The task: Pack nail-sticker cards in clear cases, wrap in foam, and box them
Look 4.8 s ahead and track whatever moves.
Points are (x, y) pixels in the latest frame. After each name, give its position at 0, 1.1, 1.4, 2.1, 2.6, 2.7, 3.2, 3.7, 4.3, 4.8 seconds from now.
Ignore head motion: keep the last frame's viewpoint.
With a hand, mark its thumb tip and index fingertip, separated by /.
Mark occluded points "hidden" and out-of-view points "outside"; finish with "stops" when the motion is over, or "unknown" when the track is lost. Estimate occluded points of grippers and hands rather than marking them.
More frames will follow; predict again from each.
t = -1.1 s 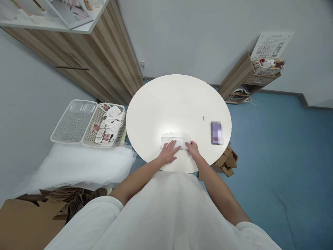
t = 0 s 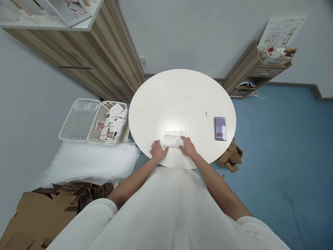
white foam-wrapped card case: (174, 140) (175, 139) (175, 140) (176, 140) (174, 145) (174, 147) (175, 142) (176, 142) (170, 138) (142, 127)
left hand: (168, 148)/(161, 141) (176, 147)/(176, 147) (176, 152)/(179, 149) (175, 149)/(177, 142) (174, 153)/(176, 143) (173, 153)/(176, 147) (174, 145)/(173, 141) (174, 143)/(168, 142) (167, 145)/(164, 143) (139, 133)/(138, 131)
right hand: (181, 147)/(182, 138) (177, 148)/(177, 140) (179, 146)/(178, 140) (176, 154)/(175, 140) (178, 152)/(174, 145) (178, 154)/(175, 149) (178, 142)/(178, 137) (183, 146)/(185, 143) (175, 144)/(175, 137) (146, 133)/(147, 126)

